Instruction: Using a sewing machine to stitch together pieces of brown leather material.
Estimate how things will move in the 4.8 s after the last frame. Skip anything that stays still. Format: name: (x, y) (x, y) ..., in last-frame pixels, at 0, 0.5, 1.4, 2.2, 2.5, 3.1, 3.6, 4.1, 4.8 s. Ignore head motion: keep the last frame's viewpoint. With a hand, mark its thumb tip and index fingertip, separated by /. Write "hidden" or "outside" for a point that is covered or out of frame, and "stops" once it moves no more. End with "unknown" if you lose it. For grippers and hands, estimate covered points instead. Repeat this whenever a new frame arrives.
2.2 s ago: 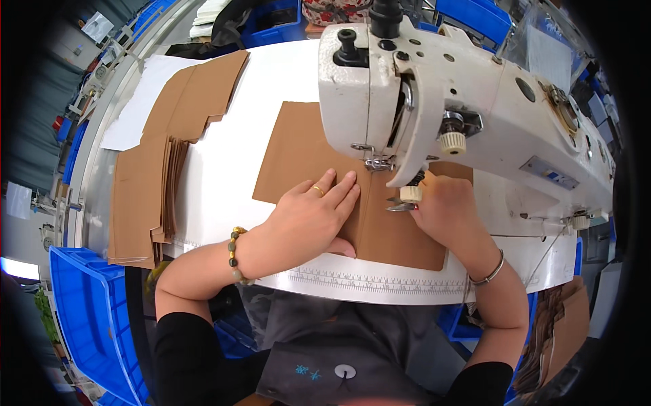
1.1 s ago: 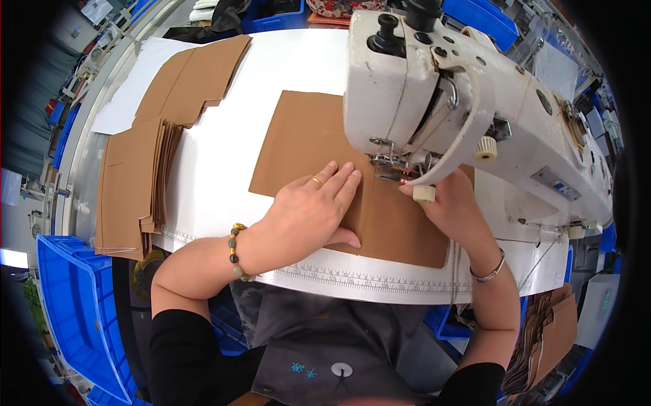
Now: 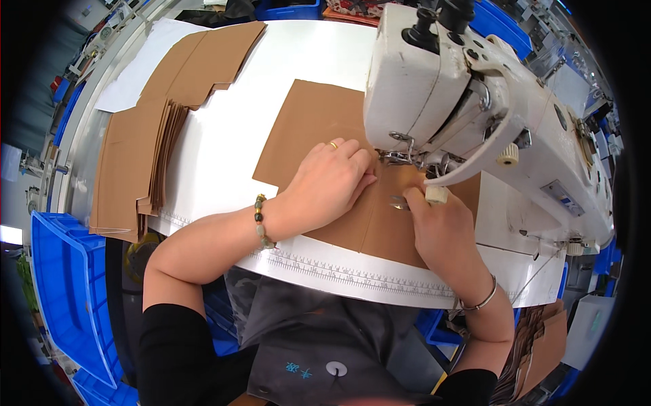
red-handled thread snips: (402, 203) (405, 214) hidden hidden hidden (489, 237) (413, 215) hidden hidden
brown leather panel: (370, 177) (374, 170) (366, 163) (367, 160) (368, 159) (363, 162) (371, 159) (370, 159) (370, 154)
left hand: (370, 180)/(360, 170) (368, 216)/(379, 179) (368, 232)/(374, 169) (375, 229)/(376, 166) (376, 227)/(375, 166) (368, 228)/(374, 166) (368, 231)/(373, 166) (368, 231)/(373, 166) (370, 224)/(374, 160)
right hand: (416, 214)/(413, 199) (418, 212)/(400, 177) unknown

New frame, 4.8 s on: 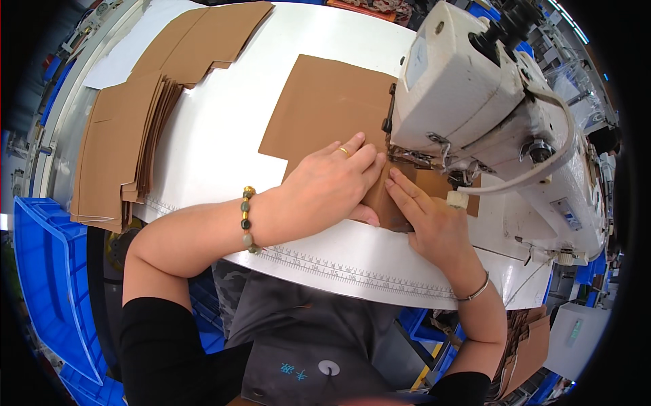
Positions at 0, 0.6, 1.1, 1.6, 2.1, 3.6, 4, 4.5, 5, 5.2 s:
red-handled thread snips: hidden (431, 208) (449, 214) (390, 227) (363, 229) (423, 211) (416, 223) (415, 205) stops
brown leather panel: (374, 148) (374, 146) (356, 165) (337, 213) (336, 210) (360, 191) (321, 185) (71, 165) (105, 158) (102, 153)
left hand: (370, 220)/(379, 155) (370, 216)/(378, 151) (345, 242)/(356, 175) (317, 245)/(322, 215) (327, 224)/(325, 218) (231, 276)/(239, 263) (204, 197)/(222, 193) (45, 186)/(46, 177) (66, 194)/(64, 189) (68, 180)/(49, 180)
right hand: (412, 212)/(391, 185) (415, 201)/(403, 186) (427, 202)/(417, 196) (389, 235)/(394, 218) (364, 243)/(374, 231) (400, 207)/(405, 207) (392, 224)/(399, 226) (395, 205)/(401, 208) stops

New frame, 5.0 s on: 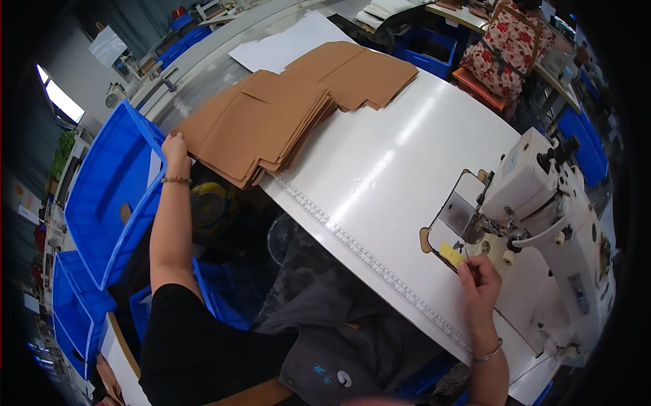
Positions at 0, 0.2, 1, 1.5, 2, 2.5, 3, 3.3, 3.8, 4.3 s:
red-handled thread snips: (472, 270) (473, 270) (461, 272) (456, 270) (442, 279) (434, 296) (496, 259) (482, 252) (463, 266) (480, 247)
brown leather panel: (254, 124) (267, 121) stops
brown leather panel: (353, 74) (353, 74) (358, 73) (356, 59) (383, 67) (421, 216) (455, 242) stops
left hand: (178, 130)/(177, 126) (190, 121)/(170, 109) (350, 107)/(344, 99) (329, 64)/(321, 73) (392, 96)/(387, 91) (388, 267)/(407, 235) (414, 277)/(446, 225) (420, 277)/(449, 225) (436, 252)/(452, 212) (437, 260)/(457, 208)
right hand: (459, 265)/(462, 269) (459, 266)/(462, 270) (448, 269)/(455, 271) (443, 270)/(450, 268) (438, 280)/(445, 275) (450, 289)/(449, 280) (489, 261)/(499, 255) (475, 252)/(485, 250) (459, 278)/(470, 261) (477, 258)/(486, 258)

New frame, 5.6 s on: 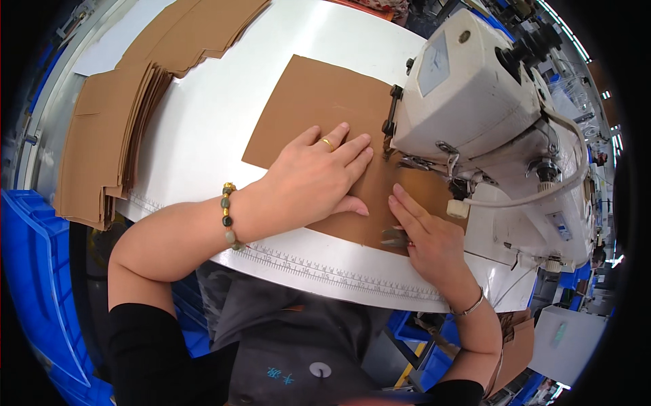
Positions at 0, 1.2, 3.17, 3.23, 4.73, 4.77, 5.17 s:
red-handled thread snips: (398, 238) (404, 234) hidden hidden (379, 237) stops
left hand: (359, 209)/(365, 148) (360, 230)/(373, 170) (365, 229)/(374, 167) (365, 229)/(373, 168) (356, 231)/(370, 165) stops
right hand: (400, 232)/(390, 199) (408, 229)/(394, 195) (590, 258)/(585, 259) (589, 259)/(584, 259) (394, 220)/(381, 192) stops

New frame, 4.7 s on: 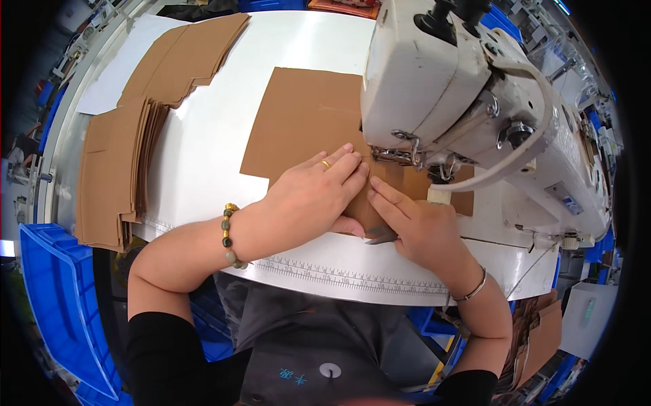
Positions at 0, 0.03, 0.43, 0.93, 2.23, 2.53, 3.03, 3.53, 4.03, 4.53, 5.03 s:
red-handled thread snips: (382, 234) (382, 235) (381, 233) (383, 229) (408, 199) (388, 201) (366, 217) (357, 218) (378, 206) (396, 200) (402, 198)
brown leather panel: (356, 152) (356, 152) (355, 150) (357, 147) (363, 155) (345, 206) (348, 210) (347, 209) (336, 205) (350, 193) (344, 197)
left hand: (357, 232)/(362, 165) (357, 231)/(363, 166) (356, 228)/(362, 165) (359, 222)/(363, 160) (357, 223)/(359, 156) (320, 288)/(334, 221) (325, 213)/(321, 206) (335, 212)/(330, 199) (225, 303)/(218, 294) (203, 246)/(201, 243) (224, 279)/(239, 264)
right hand: (396, 216)/(378, 190) (394, 217)/(376, 194) (394, 216)/(377, 195) (394, 213)/(377, 190) (409, 203)/(406, 191) (386, 216)/(396, 193) (371, 228)/(382, 215) (365, 228)/(376, 222) (380, 211)/(388, 205) (395, 204)/(397, 196) (395, 200)/(398, 195)

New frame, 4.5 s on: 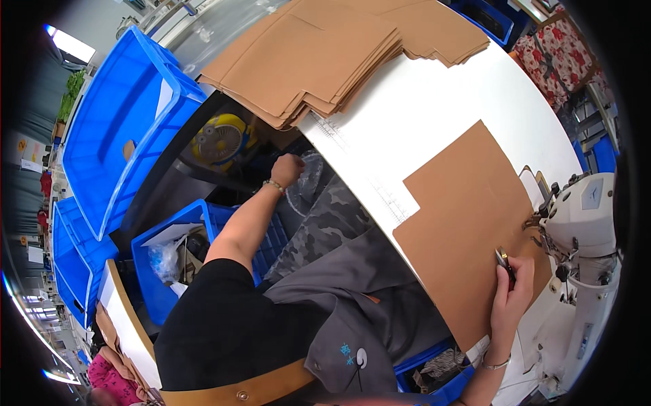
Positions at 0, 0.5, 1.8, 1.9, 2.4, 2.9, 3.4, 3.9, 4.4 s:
red-handled thread snips: (506, 266) (509, 268) (510, 263) (511, 262) (499, 264) (496, 268) (477, 281) (487, 291) (516, 264)
brown leather panel: (473, 233) (469, 233) (297, 11) (282, 30) (345, 42) stops
brown leather panel: (427, 25) (427, 25) (427, 25) (427, 25) (427, 25) (429, 21) (482, 40) (493, 228) (504, 232)
left hand: (302, 172)/(302, 169) (363, 226)/(374, 221) outside (193, 11)/(201, 10) outside (412, 44)/(413, 45) (470, 74)/(463, 65) (440, 264)/(474, 232) (466, 269)/(502, 220)
right hand: (503, 268)/(508, 264) (504, 265)/(508, 263) (505, 262)/(507, 262) (503, 261)/(505, 261) (487, 268)/(499, 263) (484, 270)/(496, 265) (477, 276)/(486, 273) (494, 286)/(505, 275) (513, 270)/(527, 264)

